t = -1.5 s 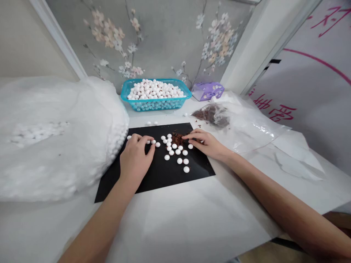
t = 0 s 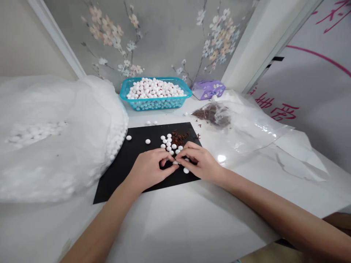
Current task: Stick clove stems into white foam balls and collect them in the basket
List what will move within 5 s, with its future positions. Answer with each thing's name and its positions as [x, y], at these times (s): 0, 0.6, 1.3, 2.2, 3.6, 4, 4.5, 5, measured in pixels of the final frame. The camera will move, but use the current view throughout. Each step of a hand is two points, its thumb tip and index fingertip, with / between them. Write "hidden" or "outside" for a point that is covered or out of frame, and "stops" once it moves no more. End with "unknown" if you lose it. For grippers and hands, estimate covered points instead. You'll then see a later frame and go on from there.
white foam ball: [148, 141] [148, 141] [148, 141] [145, 140] [177, 163] [177, 163] [177, 163] [172, 159]
white foam ball with clove stem: [186, 170] [186, 170] [186, 170] [186, 170] [187, 175] [201, 186] stops
left hand: [176, 166]/[171, 165] [176, 166]/[169, 168] [174, 163]/[173, 162] [145, 142]/[147, 140] [176, 166]/[173, 163] [176, 165]/[173, 163] [175, 165]/[172, 162] [139, 137]/[136, 129]
right hand: [179, 159]/[177, 161] [186, 166]/[180, 168] [190, 138]/[186, 138] [187, 143]/[187, 144] [185, 164]/[179, 167] [188, 165]/[180, 168] [188, 155]/[180, 161] [190, 142]/[183, 139]

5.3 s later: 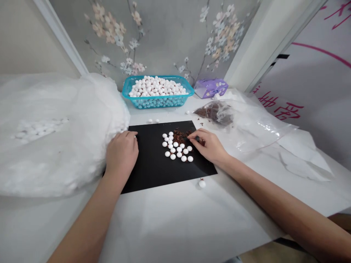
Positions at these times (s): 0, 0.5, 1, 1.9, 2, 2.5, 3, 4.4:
white foam ball: [148, 142] [181, 155] [185, 167] [180, 161] stops
left hand: [136, 138]/[139, 134] [184, 159]/[183, 153] [185, 168]/[185, 167] [179, 164]/[179, 163] [179, 165]/[179, 163] [178, 163]/[177, 163] [179, 163]/[176, 162] [179, 163]/[176, 165]
right hand: [193, 140]/[189, 140] [198, 142]/[193, 140] [196, 142]/[189, 140] [197, 141]/[193, 142] [197, 139]/[195, 141] [184, 156]/[182, 158] [184, 158]/[181, 160] [192, 163]/[183, 167]

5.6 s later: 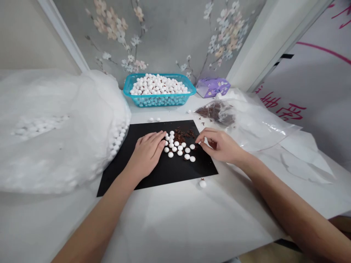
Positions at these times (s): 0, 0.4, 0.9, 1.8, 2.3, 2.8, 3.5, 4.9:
white foam ball: hidden [167, 139] [162, 139] [165, 141] [181, 161] stops
left hand: [163, 141]/[166, 135] [163, 143]/[168, 138] [160, 143]/[161, 141] [166, 144]/[164, 140] [180, 163]/[181, 162] [179, 164]/[180, 163] [179, 163]/[179, 160] [180, 163]/[178, 157]
right hand: [203, 146]/[198, 145] [201, 149]/[197, 151] [199, 149]/[196, 148] [201, 146]/[196, 148] [201, 143]/[199, 145] [202, 149]/[199, 149] [200, 149]/[199, 152] [190, 160]/[184, 163]

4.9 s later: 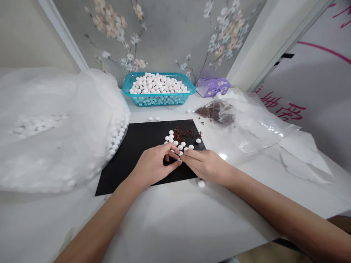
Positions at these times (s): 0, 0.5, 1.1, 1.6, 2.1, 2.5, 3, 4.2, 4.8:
white foam ball: [157, 118] [157, 118] [157, 118] [157, 118] [157, 118] [157, 118] [157, 118] [187, 143] [183, 151]
left hand: [179, 163]/[177, 157] [179, 162]/[176, 158] [180, 161]/[176, 158] [179, 161]/[176, 159] [180, 161]/[175, 160] [180, 161]/[176, 159] [180, 162]/[176, 159] [179, 158]/[177, 144] [182, 157]/[181, 150]
right hand: [189, 160]/[183, 162] [188, 159]/[182, 160] [195, 163]/[183, 164] [194, 163]/[183, 164] [196, 165]/[184, 166] [198, 159]/[185, 160] [195, 163]/[183, 166] [188, 145]/[190, 142] [199, 134]/[198, 134]

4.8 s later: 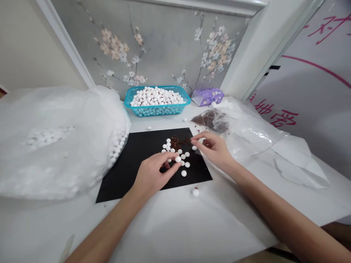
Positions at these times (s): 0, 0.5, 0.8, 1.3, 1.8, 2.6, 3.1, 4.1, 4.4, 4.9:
white foam ball: [178, 159] [189, 178] [184, 175] [183, 173] [179, 173] [178, 172] [178, 172] [177, 172] [176, 168] [171, 164]
white foam ball: [149, 128] [149, 128] [149, 128] [149, 128] [149, 128] [149, 128] [149, 128] [149, 128] [156, 135] [171, 149]
left hand: [178, 164]/[178, 158] [188, 182]/[189, 178] [182, 177]/[187, 172] [182, 175]/[185, 174] [176, 175]/[176, 174] [177, 174]/[175, 174] [178, 175]/[177, 174] [175, 174]/[175, 171] [175, 170]/[173, 170] [167, 162]/[168, 158]
right hand: [194, 142]/[193, 142] [194, 142]/[187, 141] [193, 141]/[193, 143] [196, 139]/[195, 142] [184, 165]/[182, 167] [187, 172]/[181, 174] [192, 177]/[181, 178] [177, 138]/[172, 139] [150, 129]/[150, 126] [172, 152]/[175, 146]

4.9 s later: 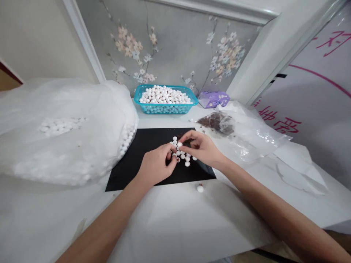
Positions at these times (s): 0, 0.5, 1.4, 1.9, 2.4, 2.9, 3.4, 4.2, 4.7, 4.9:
white foam ball: [180, 145] [181, 151] [187, 171] [188, 170] [183, 167] [179, 164] [179, 163] [179, 163] hidden hidden
left hand: [174, 157]/[175, 154] [180, 154]/[180, 153] [186, 174]/[184, 171] [188, 175]/[187, 169] [183, 169]/[183, 167] [179, 165]/[175, 165] [180, 165]/[174, 165] stops
right hand: [181, 147]/[183, 143] [192, 138]/[193, 140] [195, 142]/[192, 143] [199, 140]/[195, 137] [201, 137]/[199, 138] [182, 158]/[181, 159] [183, 159]/[181, 160] [188, 163]/[181, 165] [190, 167]/[184, 168] [190, 167]/[184, 168]

